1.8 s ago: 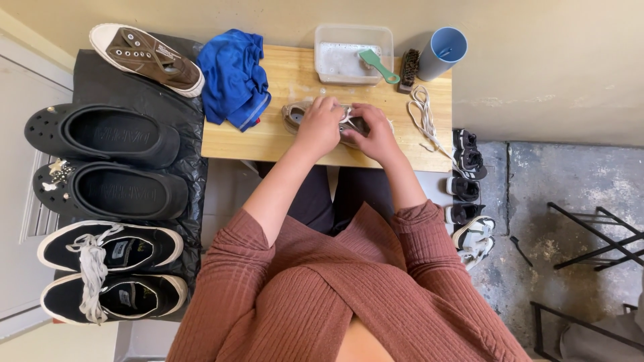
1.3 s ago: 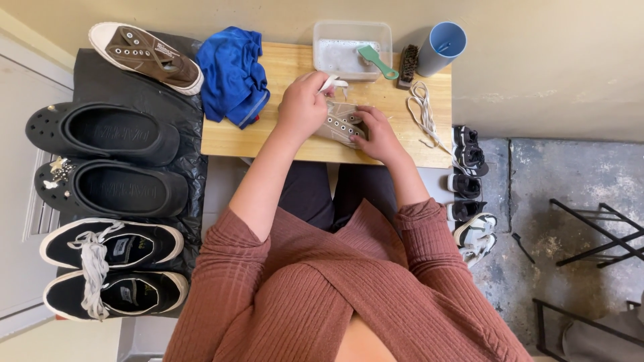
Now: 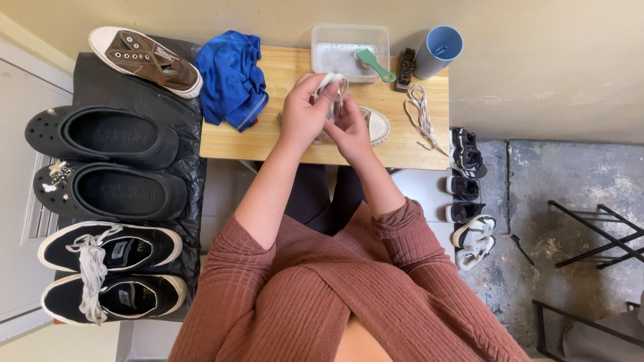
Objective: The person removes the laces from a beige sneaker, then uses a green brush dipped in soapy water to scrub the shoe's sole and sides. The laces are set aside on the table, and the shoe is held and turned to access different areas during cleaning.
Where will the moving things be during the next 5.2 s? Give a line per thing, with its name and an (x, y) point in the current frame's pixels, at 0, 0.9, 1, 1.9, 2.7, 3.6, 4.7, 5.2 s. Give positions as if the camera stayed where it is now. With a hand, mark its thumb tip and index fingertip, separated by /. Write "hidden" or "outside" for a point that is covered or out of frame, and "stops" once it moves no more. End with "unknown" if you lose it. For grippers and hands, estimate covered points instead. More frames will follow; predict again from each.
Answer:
beige canvas sneaker: (339, 125) (339, 125) (339, 125) (339, 125) (339, 125) (324, 119) stops
white shoelace: (333, 87) (322, 103) (334, 102) (403, 105) (407, 92) (398, 108) stops
left hand: (338, 85)/(339, 80) (316, 90)/(317, 92) (322, 105)/(330, 111) (318, 118)/(320, 98) (296, 119)/(282, 94) (286, 135)/(281, 104) (277, 126)/(269, 118) (278, 111)/(265, 114)
right hand: (318, 118)/(333, 91) (350, 115)/(349, 114) (354, 108)/(349, 108) (410, 106)/(413, 100) (406, 110)/(409, 92) (336, 143)/(341, 113) (350, 148)/(369, 115) (361, 120)/(372, 112)

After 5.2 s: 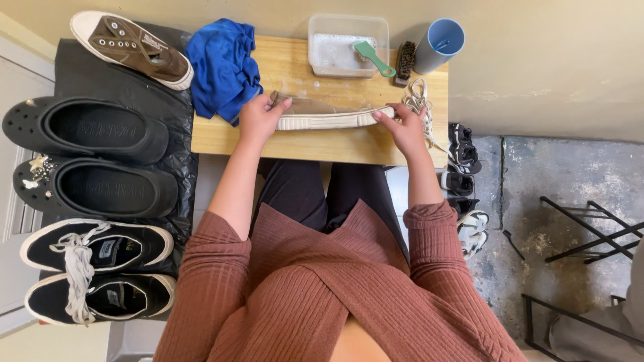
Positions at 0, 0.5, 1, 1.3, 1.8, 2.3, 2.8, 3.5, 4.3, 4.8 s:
green scrub brush: (373, 57) (373, 57) (375, 57) (372, 54) (344, 61) (356, 65) (365, 57) (370, 62) (386, 48) (386, 52)
left hand: (289, 103)/(275, 105) (278, 99)/(264, 95) (278, 120)/(272, 105) (280, 120)/(276, 107) stops
right hand: (375, 113)/(386, 104) (373, 109)/(389, 99) (388, 76)/(396, 62) (379, 66)/(386, 63) (348, 72)/(354, 73) (364, 72)/(371, 74) (373, 66)/(377, 67) (379, 71)/(382, 71) (390, 65)/(398, 64) (392, 69)/(397, 66)

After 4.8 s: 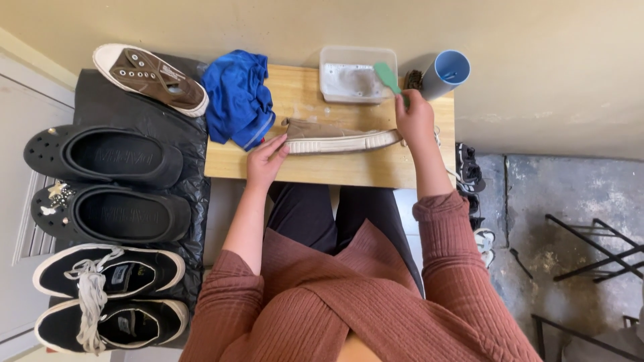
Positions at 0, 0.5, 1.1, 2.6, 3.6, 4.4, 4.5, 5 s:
green scrub brush: (388, 78) (386, 89) (392, 75) (388, 137) (383, 135) (387, 134) (365, 141) (373, 135)
left hand: (289, 147)/(285, 135) (289, 148)/(286, 136) (288, 147)/(285, 135) (296, 156)/(288, 129) (299, 155)/(286, 130) (300, 151)/(293, 138) stops
right hand: (395, 97)/(400, 94) (395, 104)/(400, 102) (400, 99)/(405, 95) (391, 165)/(392, 165) (387, 158)/(389, 160) (390, 158)/(390, 157) (371, 166)/(370, 168) (376, 159)/(374, 164)

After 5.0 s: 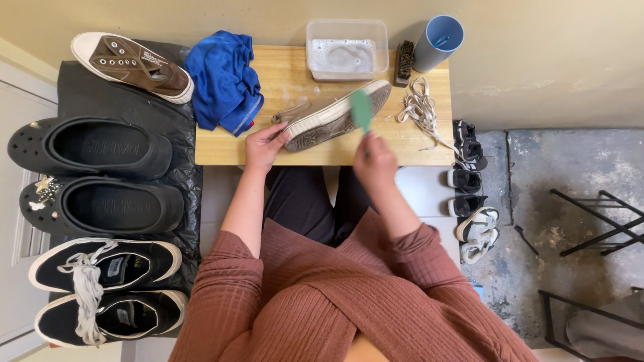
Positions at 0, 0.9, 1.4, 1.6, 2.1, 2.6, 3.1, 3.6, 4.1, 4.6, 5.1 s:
green scrub brush: (362, 114) (339, 130) (337, 135) (375, 110) (334, 129) (336, 134) (368, 115) (368, 119) (365, 122) (357, 117) (390, 108)
left hand: (290, 133)/(284, 122) (294, 135)/(288, 123) (296, 139)/(289, 125) (295, 139)/(288, 125) (298, 140)/(292, 125) (299, 143)/(292, 126) (297, 139)/(290, 124) (295, 134)/(290, 123) (293, 135)/(287, 123) (296, 140)/(289, 125) (291, 132)/(287, 121)
right hand: (367, 138)/(366, 143) (347, 158)/(349, 149) (349, 162)/(351, 153) (378, 138)/(380, 130) (344, 157)/(345, 153) (347, 161)/(349, 155) (376, 142)/(376, 141) (371, 150)/(373, 141) (373, 146)/(374, 144) (365, 142)/(366, 141) (398, 135)/(396, 136)

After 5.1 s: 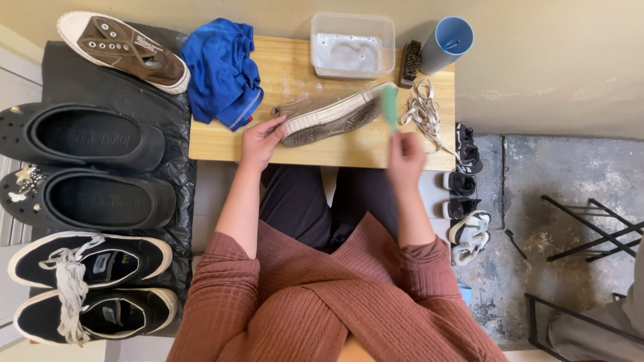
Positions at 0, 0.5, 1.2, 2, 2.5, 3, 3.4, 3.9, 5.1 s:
green scrub brush: (390, 109) (385, 104) (378, 104) (349, 119) (384, 101) (378, 48) (374, 46) (371, 52) (408, 45)
right hand: (397, 136)/(395, 138) (384, 130)/(385, 123) (380, 128)/(381, 121) (355, 148)/(354, 136) (387, 128)/(388, 117) (396, 56)/(390, 65) (385, 58)/(385, 59) (383, 62)/(384, 64) (411, 66)/(416, 66)

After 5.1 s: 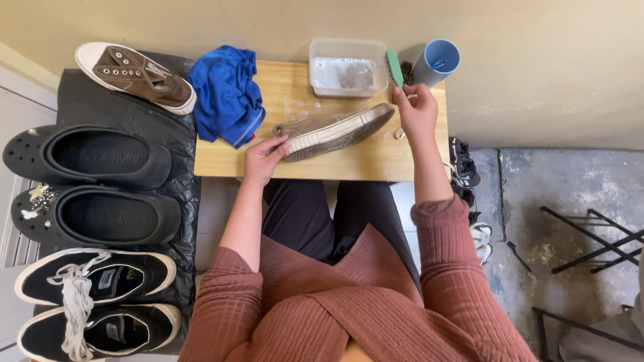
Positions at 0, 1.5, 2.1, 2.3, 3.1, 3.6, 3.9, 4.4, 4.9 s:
green scrub brush: (395, 69) (385, 128) (364, 138) (395, 127) (375, 129) (385, 125) (326, 147) (365, 129) (361, 130)
left hand: (288, 146)/(284, 136) (293, 153)/(288, 127) (303, 131)/(287, 133) stops
right hand: (399, 89)/(404, 88) (387, 149)/(389, 151) (369, 160)/(368, 161) (401, 146)/(399, 150) (380, 154)/(381, 150) (387, 148)/(388, 144) (337, 173)/(336, 162) (371, 155)/(371, 145) (365, 155)/(365, 147)

